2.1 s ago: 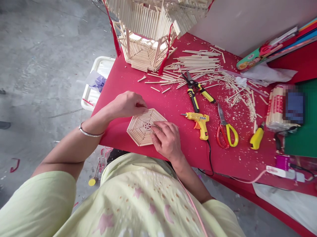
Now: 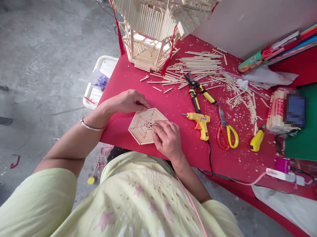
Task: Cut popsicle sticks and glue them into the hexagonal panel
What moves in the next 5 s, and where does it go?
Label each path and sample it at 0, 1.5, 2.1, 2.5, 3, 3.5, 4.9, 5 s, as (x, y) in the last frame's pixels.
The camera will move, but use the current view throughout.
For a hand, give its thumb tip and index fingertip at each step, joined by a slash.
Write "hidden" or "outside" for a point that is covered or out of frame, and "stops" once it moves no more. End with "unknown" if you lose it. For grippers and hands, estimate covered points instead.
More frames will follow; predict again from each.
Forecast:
thin wooden stick: (155, 82) (155, 82) (155, 82) (155, 82) (163, 77) (163, 99) (185, 111) (179, 106)
left hand: (143, 109)/(150, 110) (143, 109)/(150, 110) (144, 109)/(150, 110) (149, 106)/(147, 108) (154, 82)/(154, 82) (152, 107)/(153, 105) (187, 118)/(185, 109) (179, 113)/(177, 105)
right hand: (154, 133)/(151, 127) (154, 133)/(151, 127) (154, 133)/(151, 127) (154, 133)/(151, 126) (160, 140)/(157, 133) (179, 129)/(174, 119) (223, 132)/(228, 126) (221, 134)/(229, 127)

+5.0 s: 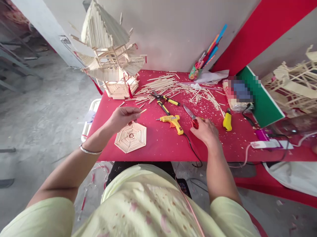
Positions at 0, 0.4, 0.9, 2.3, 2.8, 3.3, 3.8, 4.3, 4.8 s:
red and yellow scissors: (194, 120) (197, 118) (151, 121) (163, 108) (164, 103) (193, 111) (193, 114) stops
thin wooden stick: (141, 113) (125, 116) (127, 114) (150, 95) (149, 94) (135, 105) (110, 132) (120, 124) (124, 124)
left hand: (141, 117)/(141, 113) (128, 119)/(128, 119) (129, 115)/(131, 113) (152, 96)/(152, 97) (152, 95)/(151, 96) (135, 107)/(135, 108) (107, 138)/(109, 141) (114, 127)/(117, 128) (116, 126)/(120, 127)
right hand: (193, 126)/(197, 118) (197, 125)/(204, 115) (145, 129)/(148, 111) (157, 106)/(160, 104) (162, 101)/(165, 104) (194, 111)/(196, 105) (139, 128)/(138, 120) (143, 131)/(146, 125) (136, 124)/(136, 119)

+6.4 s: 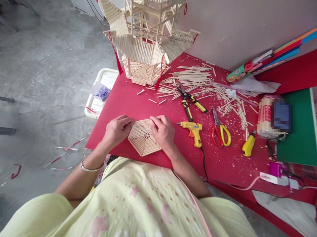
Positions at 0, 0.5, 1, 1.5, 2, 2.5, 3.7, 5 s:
red and yellow scissors: (219, 129) (219, 129) (219, 129) (219, 129) (220, 128) (230, 127) (195, 113) (202, 115)
thin wooden stick: (142, 121) (142, 121) (142, 120) (152, 123) (188, 124) (192, 114) (181, 103) (186, 102)
left hand: (132, 122)/(135, 123) (133, 122)/(135, 123) (133, 122)/(135, 123) (148, 126)/(148, 127) (192, 129)/(187, 122) (197, 120)/(189, 113) (186, 105)/(180, 106) (195, 106)/(185, 107)
right hand: (152, 122)/(150, 117) (152, 122)/(149, 117) (152, 122)/(150, 116) (161, 121)/(157, 121) (221, 136)/(230, 128) (216, 132)/(236, 118) (189, 117)/(196, 103) (204, 115)/(207, 100)

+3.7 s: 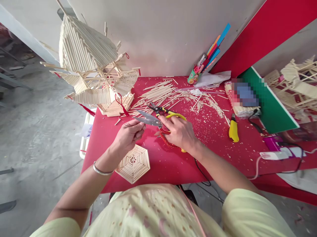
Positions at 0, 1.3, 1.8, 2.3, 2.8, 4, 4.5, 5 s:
red and yellow scissors: (163, 124) (169, 124) (172, 131) (162, 137) (201, 131) (198, 134) stops
thin wooden stick: (142, 123) (143, 122) (143, 128) (138, 135) (122, 145) (126, 146) stops
left hand: (146, 124)/(144, 126) (148, 124)/(146, 125) (145, 128)/(144, 126) (144, 134)/(143, 135) (122, 146)/(124, 144) (124, 146)/(127, 146) stops
right hand: (158, 130)/(160, 116) (171, 123)/(168, 111) (172, 135)/(173, 119) (163, 142)/(162, 125) (197, 133)/(206, 124) (130, 145)/(126, 139) stops

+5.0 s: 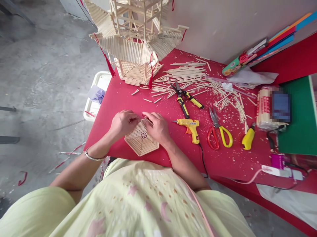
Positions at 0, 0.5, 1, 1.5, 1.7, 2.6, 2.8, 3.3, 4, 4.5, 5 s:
red and yellow scissors: (217, 130) (217, 130) (219, 128) (233, 138) (222, 128) (238, 131) (227, 134) (213, 131) (211, 130) (223, 125) (219, 128)
thin wooden stick: (140, 119) (144, 116) (169, 119) (175, 115) (174, 112) (202, 115) (199, 115) (192, 114) (192, 116) (178, 117) (151, 117)
left hand: (138, 119)/(140, 120) (144, 117)/(143, 119) (174, 120)/(167, 121) (180, 116)/(174, 117) (180, 113)/(175, 112) (210, 118)/(200, 117) (207, 117)/(198, 117) (201, 116)/(196, 115) (200, 119)/(190, 124) (186, 121)/(178, 116) (152, 119)/(149, 119)
right hand: (144, 120)/(142, 113) (162, 120)/(161, 110) (220, 131)/(227, 124) (206, 114)/(206, 107) (217, 129)/(221, 121) (214, 134)/(228, 122) (204, 135)/(215, 121) (201, 134)/(207, 117) (202, 133)/(209, 114) (220, 126)/(230, 119) (214, 127)/(214, 119)

